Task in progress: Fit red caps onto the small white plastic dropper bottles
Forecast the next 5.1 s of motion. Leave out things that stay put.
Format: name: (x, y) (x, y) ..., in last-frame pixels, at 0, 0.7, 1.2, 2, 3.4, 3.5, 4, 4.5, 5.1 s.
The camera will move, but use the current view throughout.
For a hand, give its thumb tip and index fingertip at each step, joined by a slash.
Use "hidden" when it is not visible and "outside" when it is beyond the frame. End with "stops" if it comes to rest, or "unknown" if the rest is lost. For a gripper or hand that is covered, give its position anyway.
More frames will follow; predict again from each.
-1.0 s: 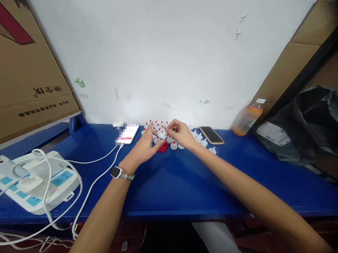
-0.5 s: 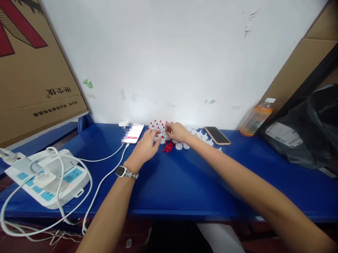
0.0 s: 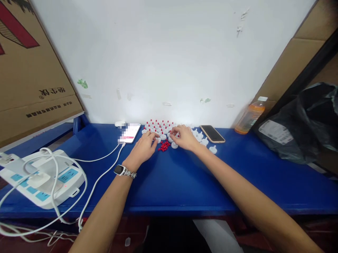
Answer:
white plastic dropper top: hidden hidden hidden (192, 134) (161, 140) (163, 140) (170, 143) (174, 134) (165, 135)
small red cap: hidden hidden hidden hidden hidden (171, 137) (173, 138) (176, 130) (164, 130)
left hand: (158, 140)/(160, 138) (157, 139)/(158, 140) (168, 144)/(169, 145) (182, 141)/(182, 141) (164, 142)/(162, 143) (167, 143)/(165, 144) (174, 146)/(175, 140) (170, 142)/(166, 128) (160, 138)/(160, 138)
right hand: (171, 135)/(171, 136) (165, 138)/(166, 139) (183, 141)/(180, 137) (193, 133)/(192, 134) (170, 141)/(170, 142) (172, 137)/(171, 140) (175, 136)/(173, 139) (177, 130)/(178, 133) (166, 132)/(164, 133)

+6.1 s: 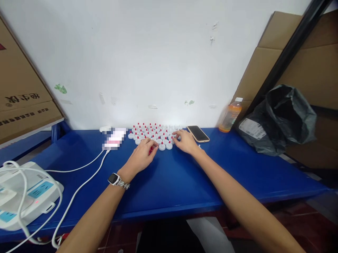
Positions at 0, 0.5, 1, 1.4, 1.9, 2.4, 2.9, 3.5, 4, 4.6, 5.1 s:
white plastic dropper top: hidden (170, 134) (144, 142) (143, 145) (151, 148) (154, 146) (156, 142) (158, 152) (161, 146) (161, 146) hidden
white plastic dropper top: hidden hidden hidden hidden hidden hidden hidden hidden (172, 130) (152, 140) (142, 142)
small red cap: hidden hidden hidden hidden (154, 141) (156, 139) (157, 135) (157, 148) (161, 142) hidden hidden
left hand: (158, 147)/(159, 148) (159, 147)/(159, 148) (148, 145)/(148, 140) (145, 147)/(146, 143) (156, 150)/(158, 142) (158, 149)/(158, 138) (159, 146)/(158, 133) (151, 139)/(151, 136) (161, 139)/(161, 141) (157, 144)/(157, 137) (147, 143)/(147, 143)
right hand: (175, 138)/(173, 135) (172, 133)/(171, 135) (153, 139)/(150, 141) (152, 154)/(154, 155) (155, 140)/(157, 142) (157, 138)/(159, 140) (159, 137)/(156, 140) (160, 149)/(158, 151) (173, 129)/(172, 127) (157, 136)/(157, 137) (153, 152)/(153, 153)

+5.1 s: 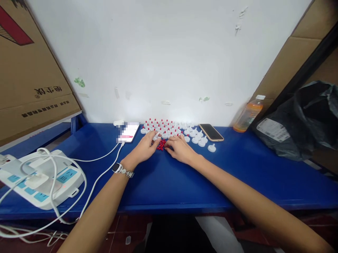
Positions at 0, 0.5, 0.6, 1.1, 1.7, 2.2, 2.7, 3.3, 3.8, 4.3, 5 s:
white plastic dropper top: (156, 137) (160, 139) (161, 139) (169, 142) (171, 140) (175, 144) stops
white plastic dropper top: hidden hidden hidden hidden hidden hidden hidden (179, 125) (161, 136) (156, 137) (168, 139)
small red cap: hidden hidden (168, 149) (172, 137) (173, 135) (174, 139) (176, 141) (176, 141) hidden hidden hidden
small red cap: hidden hidden hidden hidden hidden hidden hidden hidden hidden (165, 144) (171, 133)
left hand: (161, 139)/(161, 138) (165, 141)/(164, 137) (166, 142)/(165, 137) (175, 146)/(175, 134) (175, 145)/(173, 128) (159, 139)/(161, 129) (173, 133)/(174, 132) (165, 136)/(166, 135) (165, 139)/(164, 140) (161, 140)/(160, 138) (173, 143)/(174, 135)
right hand: (166, 148)/(165, 149) (169, 150)/(170, 151) (169, 150)/(170, 150) (172, 138)/(173, 139) (174, 135)/(175, 139) (175, 143)/(173, 140) (181, 122)/(179, 122) (181, 123)/(180, 122) (167, 139)/(167, 138) (166, 146)/(166, 147) (173, 133)/(173, 134)

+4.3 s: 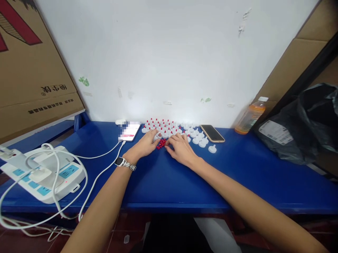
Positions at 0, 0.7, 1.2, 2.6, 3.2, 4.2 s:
white plastic dropper top: (157, 136) (168, 139) (170, 137) hidden hidden hidden
white plastic dropper top: hidden hidden hidden (178, 125) (155, 133) (167, 138)
small red cap: (166, 144) (172, 133) (173, 131) hidden hidden hidden
left hand: (161, 139)/(161, 138) (173, 143)/(175, 135) (176, 139)/(175, 130) (166, 131)/(167, 128) (160, 136)/(159, 132) (169, 142)/(166, 144)
right hand: (166, 146)/(167, 147) (173, 133)/(174, 134) (174, 131)/(172, 135) (180, 122)/(178, 124) (163, 143)/(163, 141) (170, 133)/(172, 134)

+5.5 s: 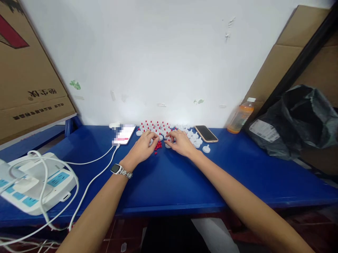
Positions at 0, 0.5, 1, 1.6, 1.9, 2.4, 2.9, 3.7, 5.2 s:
white plastic dropper top: hidden (171, 125) (159, 135) (151, 137) (159, 141) (162, 141) (163, 136) hidden hidden
white plastic dropper top: hidden hidden hidden hidden hidden hidden hidden (175, 125) (154, 137)
left hand: (159, 138)/(159, 141) (166, 136)/(165, 138) (164, 142)/(163, 132) (156, 138)/(154, 139) (164, 144)/(164, 139) (167, 143)/(168, 137) (154, 136)/(150, 126) (164, 130)/(163, 132) (157, 139)/(156, 139)
right hand: (166, 141)/(166, 139) (172, 122)/(172, 123) (163, 131)/(163, 133) (155, 154)/(155, 155) (164, 137)/(164, 138) (165, 134)/(168, 139) (166, 132)/(167, 133) (174, 122)/(174, 122) (162, 145)/(162, 146)

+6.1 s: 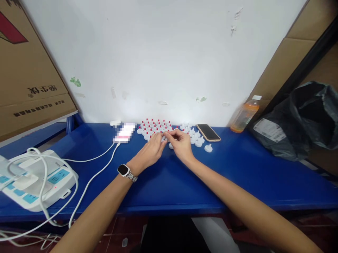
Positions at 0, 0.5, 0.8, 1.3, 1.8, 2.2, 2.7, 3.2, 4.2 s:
white plastic dropper top: (164, 138) (166, 133) (167, 144) (176, 143) (176, 143) hidden hidden hidden hidden
white plastic dropper top: hidden hidden hidden hidden hidden (192, 135) (150, 137) (151, 139) (159, 144)
small red cap: (165, 134) (169, 129) (167, 139) (177, 139) (177, 139) hidden hidden hidden hidden
left hand: (166, 142)/(167, 138) (165, 138)/(163, 128) (160, 136)/(160, 136) (166, 132)/(167, 134) (177, 135)/(178, 137) (187, 134)/(187, 136) (154, 137)/(153, 137) (155, 140)/(154, 142) (164, 147)/(165, 144)
right hand: (165, 133)/(165, 136) (170, 130)/(170, 132) (166, 140)/(165, 143) (186, 128)/(184, 129) (198, 131)/(193, 130) (195, 135)/(194, 137) (161, 138)/(160, 138) (161, 146)/(162, 143) (162, 139)/(162, 137)

